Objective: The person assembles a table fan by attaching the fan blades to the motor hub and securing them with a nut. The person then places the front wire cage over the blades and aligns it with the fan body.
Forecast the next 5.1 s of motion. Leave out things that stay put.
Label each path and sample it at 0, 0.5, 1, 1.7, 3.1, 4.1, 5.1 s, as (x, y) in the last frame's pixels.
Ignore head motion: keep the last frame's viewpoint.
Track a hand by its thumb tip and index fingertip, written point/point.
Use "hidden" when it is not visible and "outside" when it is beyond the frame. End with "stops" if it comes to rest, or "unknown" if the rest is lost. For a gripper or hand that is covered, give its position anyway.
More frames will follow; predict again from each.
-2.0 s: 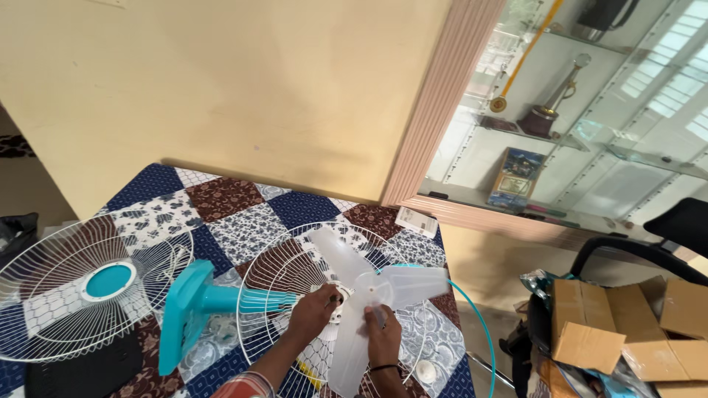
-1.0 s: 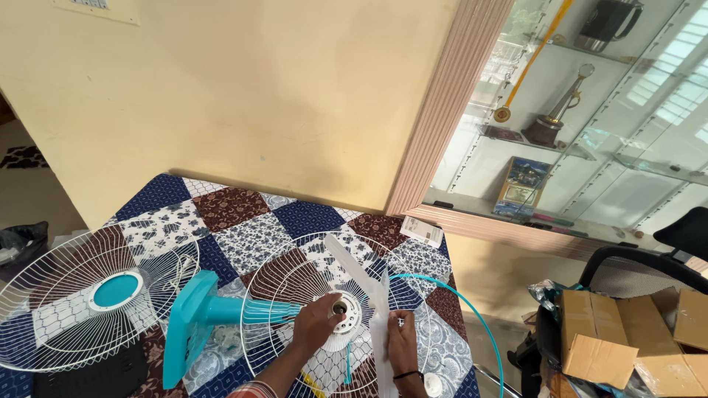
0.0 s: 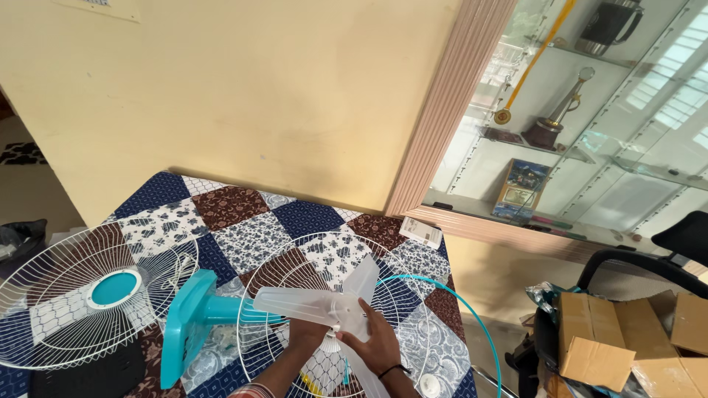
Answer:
right hand: (337, 338)/(363, 301) (335, 338)/(359, 301) (336, 340)/(358, 304) (339, 340)/(354, 306) (344, 340)/(354, 309) (352, 345)/(355, 314) (353, 341)/(352, 313)

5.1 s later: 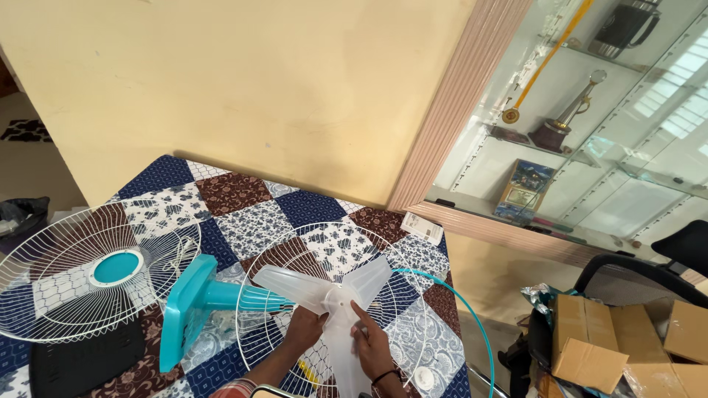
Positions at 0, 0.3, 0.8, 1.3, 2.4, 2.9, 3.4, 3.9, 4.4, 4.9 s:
left hand: (329, 315)/(330, 304) (331, 313)/(327, 311) (329, 316)/(329, 309) (309, 326)/(309, 309) (343, 311)/(345, 287) (347, 307)/(342, 281) (348, 308)/(355, 285) (347, 323)/(351, 287) (343, 315)/(351, 295) (354, 316)/(353, 293)
right hand: (353, 331)/(353, 303) (355, 329)/(355, 302) (351, 332)/(353, 305) (346, 334)/(348, 308) (359, 332)/(355, 306) (406, 330)/(428, 317) (411, 357)/(415, 350) (410, 360)/(413, 354) (407, 367)/(412, 361) (427, 381)/(428, 384)

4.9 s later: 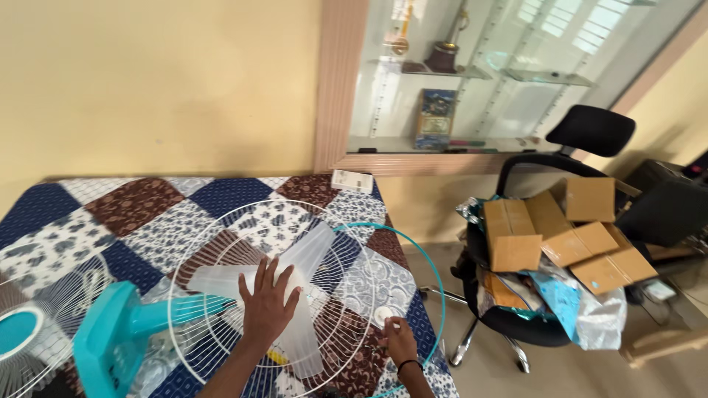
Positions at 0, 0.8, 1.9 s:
white round blade nut: (383, 316) (386, 314) (407, 300)
left hand: (298, 288)/(291, 267) (317, 299)/(314, 283) (310, 283)/(300, 266)
right hand: (387, 319)/(388, 321) (385, 333)/(385, 314) (402, 303)/(402, 295)

